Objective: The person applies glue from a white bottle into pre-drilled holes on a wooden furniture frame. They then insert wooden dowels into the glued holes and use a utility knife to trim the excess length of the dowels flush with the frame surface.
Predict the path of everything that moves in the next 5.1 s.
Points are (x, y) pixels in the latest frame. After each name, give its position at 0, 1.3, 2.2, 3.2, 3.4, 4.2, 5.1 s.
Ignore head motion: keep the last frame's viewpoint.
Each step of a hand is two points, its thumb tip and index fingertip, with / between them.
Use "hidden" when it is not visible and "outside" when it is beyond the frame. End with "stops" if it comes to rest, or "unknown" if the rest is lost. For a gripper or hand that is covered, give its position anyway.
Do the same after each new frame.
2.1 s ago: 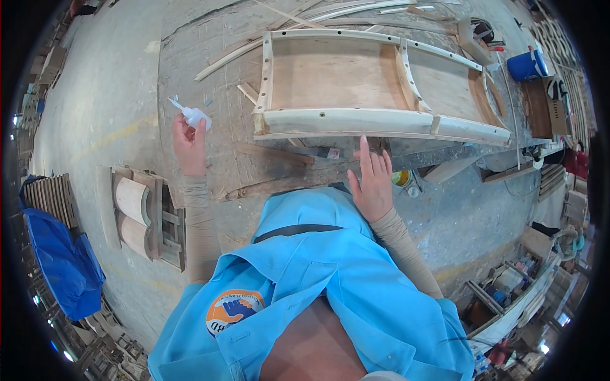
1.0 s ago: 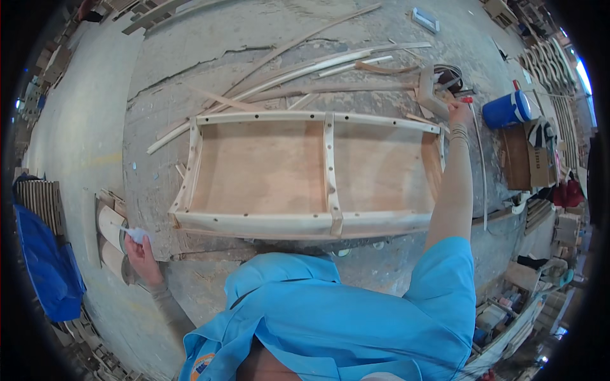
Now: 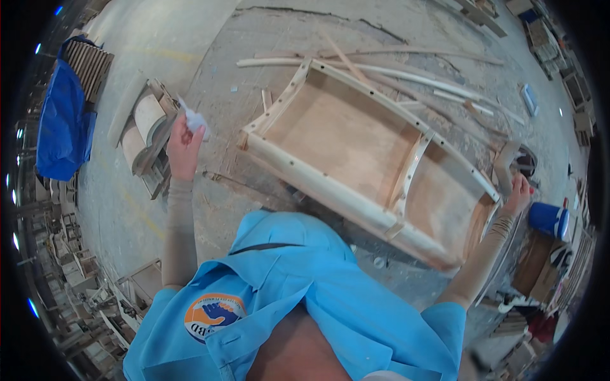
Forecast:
white glue bottle: (195, 122) (201, 119) (207, 123) (208, 125) (211, 128) (216, 160) (240, 170)
left hand: (200, 128)/(191, 112) (202, 127)/(203, 108) (206, 133)/(208, 111) (207, 136)/(210, 113) (209, 140)/(212, 116) (214, 163)/(219, 148) (238, 170)/(241, 159)
right hand: (518, 177)/(518, 175) (298, 179)/(300, 180) (301, 200)/(296, 170) (296, 199)/(303, 177) (289, 195)/(291, 170) (294, 202)/(298, 176) (310, 232)/(313, 209)

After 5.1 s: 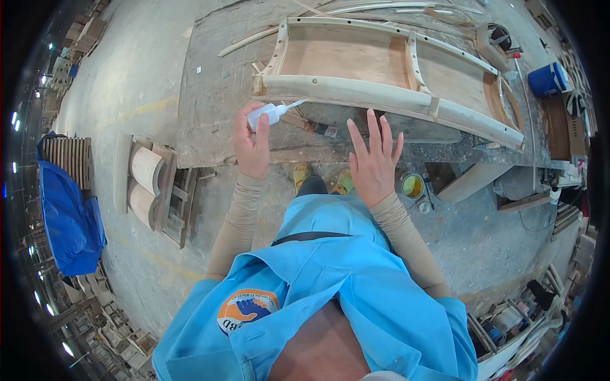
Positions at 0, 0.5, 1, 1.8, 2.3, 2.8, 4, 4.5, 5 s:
white glue bottle: (264, 116) (261, 117) (274, 114) (304, 114) (295, 114) (264, 108) (232, 122) (232, 120) (211, 107)
left hand: (262, 115)/(261, 106) (262, 114)/(260, 108) (273, 114)/(272, 105) (310, 115)/(304, 103) (295, 112)/(295, 105) (251, 106)/(263, 101) (223, 120)/(231, 115) (228, 117)/(231, 113) (197, 104)/(212, 100)
right hand: (358, 157)/(352, 123) (358, 155)/(353, 122) (366, 156)/(365, 122) (369, 150)/(365, 132) (370, 148)/(366, 133) (367, 146)/(367, 131) (369, 142)/(369, 125) (367, 139)/(369, 121) (359, 127)/(364, 116)

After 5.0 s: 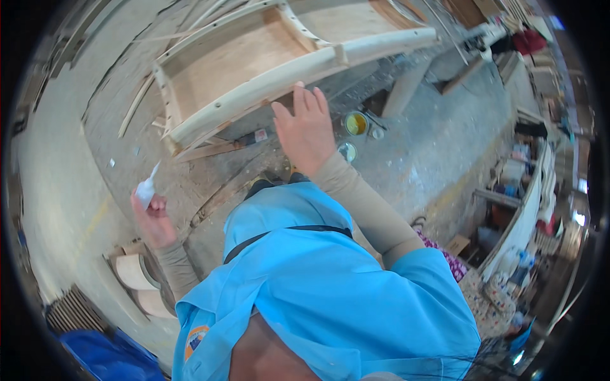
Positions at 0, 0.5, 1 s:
white glue bottle: (145, 192) (122, 170) (124, 197)
left hand: (132, 199)/(141, 186) (110, 174)/(124, 170) (114, 205)/(124, 195)
right hand: (282, 118)/(280, 105) (293, 103)/(294, 92) outside

